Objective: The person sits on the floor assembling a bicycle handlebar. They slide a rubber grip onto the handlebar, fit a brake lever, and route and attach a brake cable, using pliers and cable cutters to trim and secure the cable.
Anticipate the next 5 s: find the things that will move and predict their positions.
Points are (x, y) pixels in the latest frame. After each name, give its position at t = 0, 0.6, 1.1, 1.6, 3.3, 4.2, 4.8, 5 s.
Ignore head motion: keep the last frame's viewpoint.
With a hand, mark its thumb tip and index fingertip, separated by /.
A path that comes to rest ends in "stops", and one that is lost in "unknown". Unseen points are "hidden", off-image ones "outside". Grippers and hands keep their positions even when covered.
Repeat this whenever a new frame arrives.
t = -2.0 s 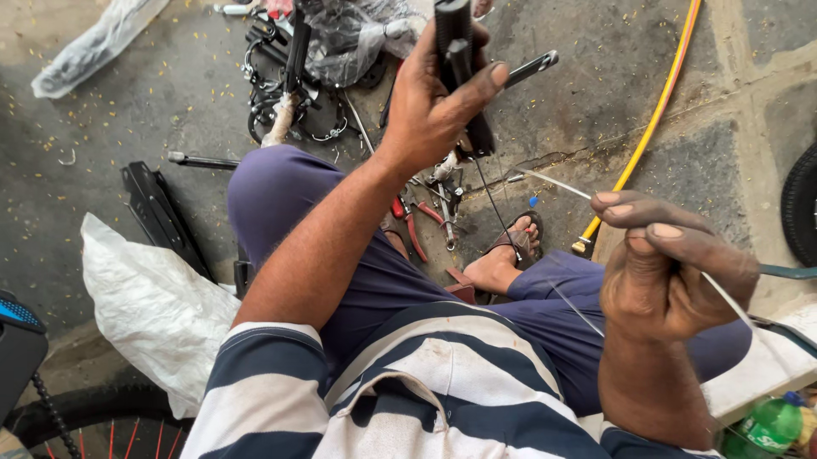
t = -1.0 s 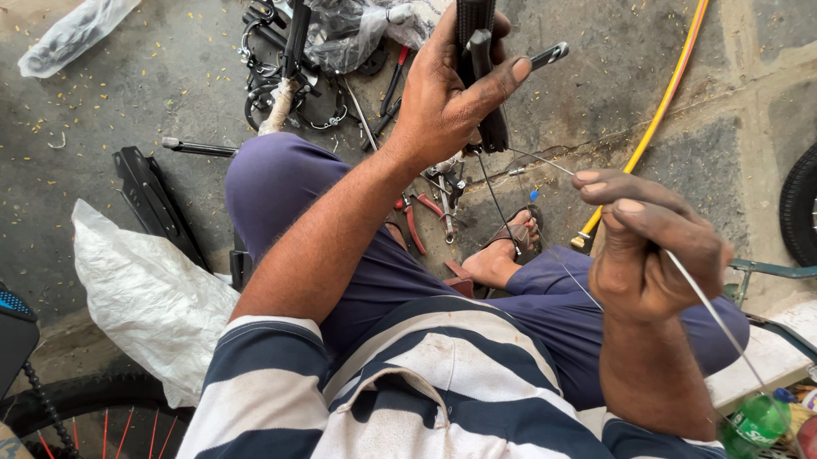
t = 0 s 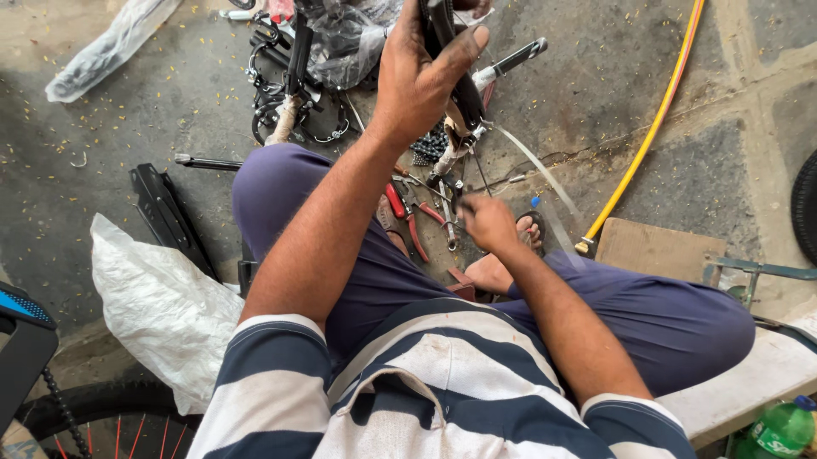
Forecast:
handlebar with black grips and brake levers: (467, 108) (471, 86) (481, 84) (483, 84) hidden (435, 53) (442, 51) (448, 49)
silver brake cable: (549, 176) (549, 176) (554, 20) (564, 17) hidden outside outside outside
red-handled cutting pliers: (420, 222) (420, 222) (420, 222) (420, 222) (424, 216) (428, 201) (429, 147) (432, 132)
left hand: (481, 35)/outside (493, 4)/outside (507, 10)/outside (511, 10)/outside unknown
right hand: (453, 199)/(454, 189) (451, 163)/(463, 157) (488, 107)/(480, 88) (491, 104)/(483, 87) (399, 239)/(398, 227) (427, 222)/(426, 205) (429, 168)/(416, 151) (430, 154)/(419, 139)

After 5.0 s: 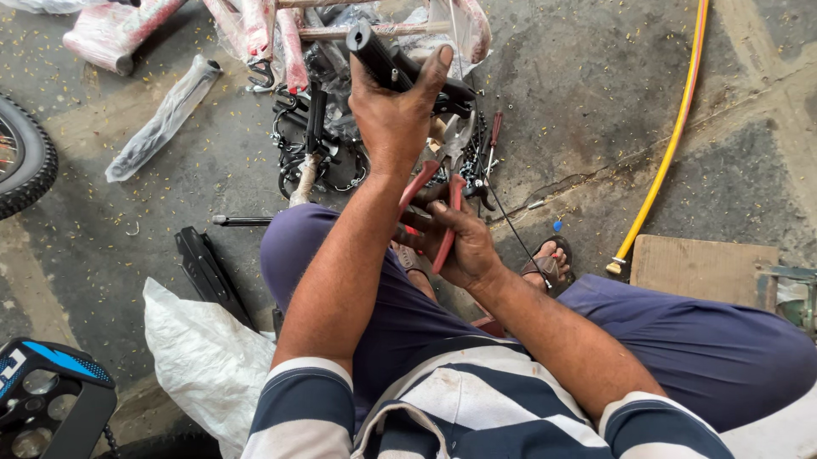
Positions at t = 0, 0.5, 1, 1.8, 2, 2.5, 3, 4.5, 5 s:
handlebar with black grips and brake levers: (446, 107) (437, 117) (466, 185) (494, 187) (490, 174) (487, 183) (471, 154) (482, 151) (488, 160)
silver brake cable: (456, 41) (446, 45) (472, 119) (529, 140) (525, 134) (510, 118) (481, 64) hidden hidden
red-handled cutting pliers: (440, 181) (452, 196) (510, 264) (539, 272) (528, 286) (532, 263) (466, 269) (469, 253) (469, 253)
left hand: (443, 56)/(404, 54) (430, 58)/(397, 51) (474, 171)/(483, 138) (508, 215)/(518, 163) (511, 199)/(515, 151) (507, 162)/(508, 108) (484, 107)/(466, 68) (492, 101)/(472, 75) (503, 116)/(483, 85)
right hand: (440, 203)/(428, 189) (461, 200)/(438, 191) (527, 273)/(515, 277) (561, 281)/(535, 291) (550, 294)/(524, 295) (552, 276)/(531, 285) (456, 283)/(461, 274) (458, 233)/(481, 208) (529, 154)/(536, 137)

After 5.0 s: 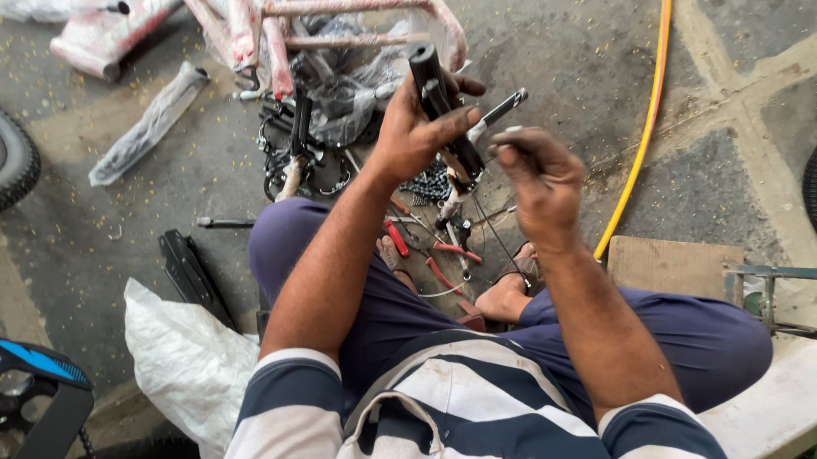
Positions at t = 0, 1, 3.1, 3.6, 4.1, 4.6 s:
handlebar with black grips and brake levers: (462, 158) (471, 161) hidden (423, 117) stops
wooden-handled screwdriver: (408, 213) (408, 213) (408, 213) (408, 213) (408, 213) (427, 221)
right hand: (499, 151)/(504, 135) (500, 169)/(500, 161) (425, 259)/(421, 247) (418, 225)/(420, 222) (404, 209)/(410, 211) (387, 207)/(385, 198)

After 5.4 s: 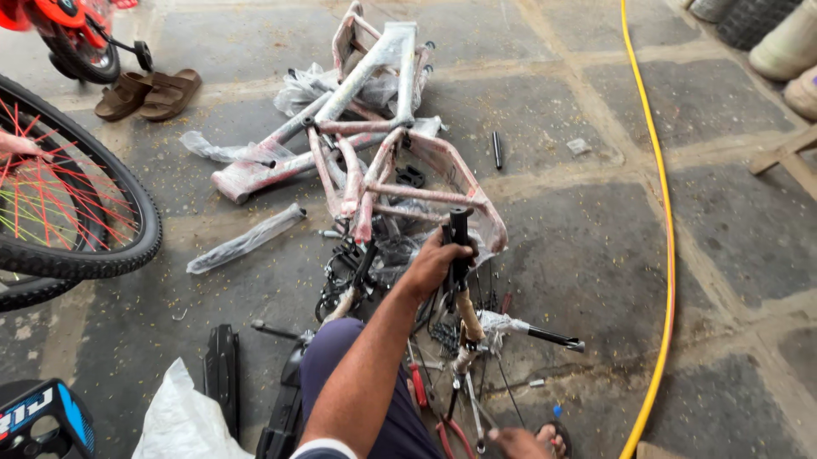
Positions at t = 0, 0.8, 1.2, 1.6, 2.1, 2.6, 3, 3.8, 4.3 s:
handlebar with black grips and brake levers: (465, 306) (469, 320) (471, 324) (473, 330) (477, 334) (477, 339) (476, 335) (477, 320) (480, 330)
wooden-handled screwdriver: (483, 411) (535, 369) (531, 364) (529, 365) (535, 365) (537, 365) (542, 366) (472, 377) (479, 405)
left hand: (468, 248)/(470, 232) (478, 262)/(484, 255) (486, 265)/(494, 258) (491, 272)/(499, 262) (494, 273)/(501, 255) (495, 275)/(502, 260) (488, 270)/(493, 256) (484, 254)/(483, 237) (486, 263)/(480, 235)
right hand: (472, 427)/(476, 426) (566, 412)/(558, 382) (559, 392)/(552, 367) (563, 394)/(552, 369) (571, 395)/(561, 370) (573, 391)/(563, 370) (583, 402)/(575, 374) (451, 358)/(445, 363) (465, 403)/(470, 398)

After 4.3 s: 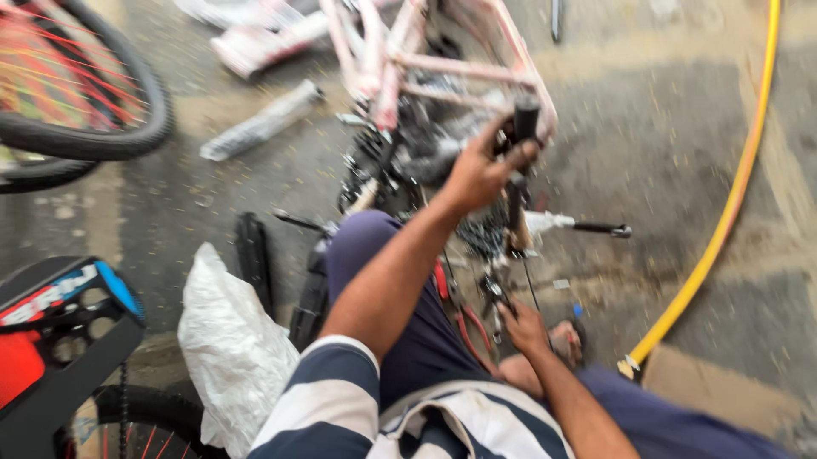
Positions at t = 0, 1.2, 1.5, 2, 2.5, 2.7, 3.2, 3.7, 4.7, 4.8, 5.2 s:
handlebar with black grips and brake levers: (517, 223) (502, 308) (492, 347) (455, 342) (470, 311) stops
silver brake cable: hidden (633, 288) (524, 349) (482, 385) (608, 399) (647, 411) (709, 317) (808, 415) (778, 348) stops
wooden-handled screwdriver: (503, 296) (532, 330) stops
black cable housing: hidden hidden hidden (321, 11) (543, 278) (546, 269) (543, 238) (540, 241) (551, 248) stops
left hand: (534, 146)/(528, 113) (414, 356)/(436, 320) (403, 356)/(445, 335) (318, 3)/(328, 21) (553, 315)/(578, 302) (561, 301)/(582, 264) (553, 255)/(557, 250) (551, 257)/(556, 246) (560, 266)/(568, 249) stops
right hand: (490, 293)/(495, 289) (754, 274)/(747, 280) (492, 316)/(471, 291) (444, 369)/(432, 341) (598, 331)/(578, 307) (691, 342)/(630, 309) (703, 357)/(732, 319) (690, 308)/(686, 299) (689, 299)/(714, 312) stops

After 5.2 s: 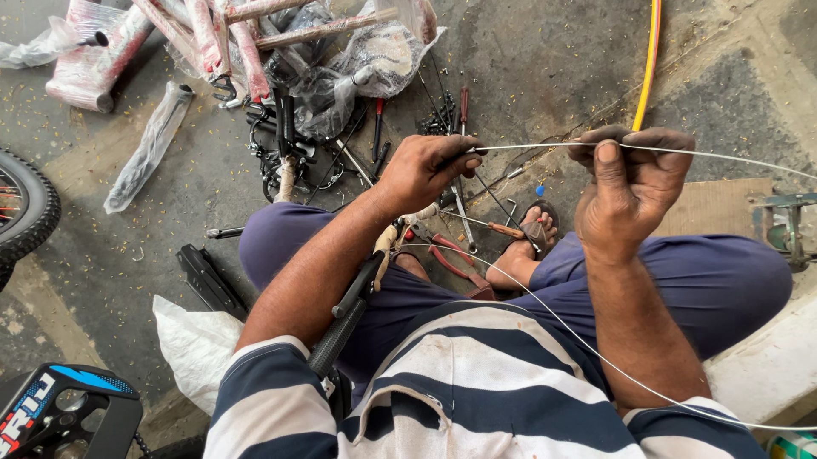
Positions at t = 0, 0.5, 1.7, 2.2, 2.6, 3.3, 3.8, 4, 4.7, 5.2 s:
silver brake cable: (696, 153) (695, 154) (483, 184) (482, 186) (447, 242) (456, 270) (472, 316) (450, 307) (503, 168) (483, 189)
black cable housing: (462, 150) (462, 151) (297, 173) (272, 191) (325, 196) (680, 197) (632, 138) (615, 118) (586, 136) (541, 163)
left hand: (477, 164)/(478, 146) (475, 162)/(479, 144) (459, 189)/(460, 180) (426, 191)/(425, 186) (439, 222)/(447, 213) (510, 322)/(565, 306) (562, 204)/(600, 200) (548, 159)/(567, 149) (493, 205)/(493, 212) (464, 223)/(459, 231)
right hand: (605, 142)/(633, 145) (606, 142)/(632, 145) (543, 217)/(528, 176) (503, 208)/(496, 196) (489, 232)/(475, 223) (701, 93)/(650, 100) (689, 115)/(670, 101) (663, 130)/(652, 109) (590, 142)/(578, 136) (566, 166)/(550, 161)

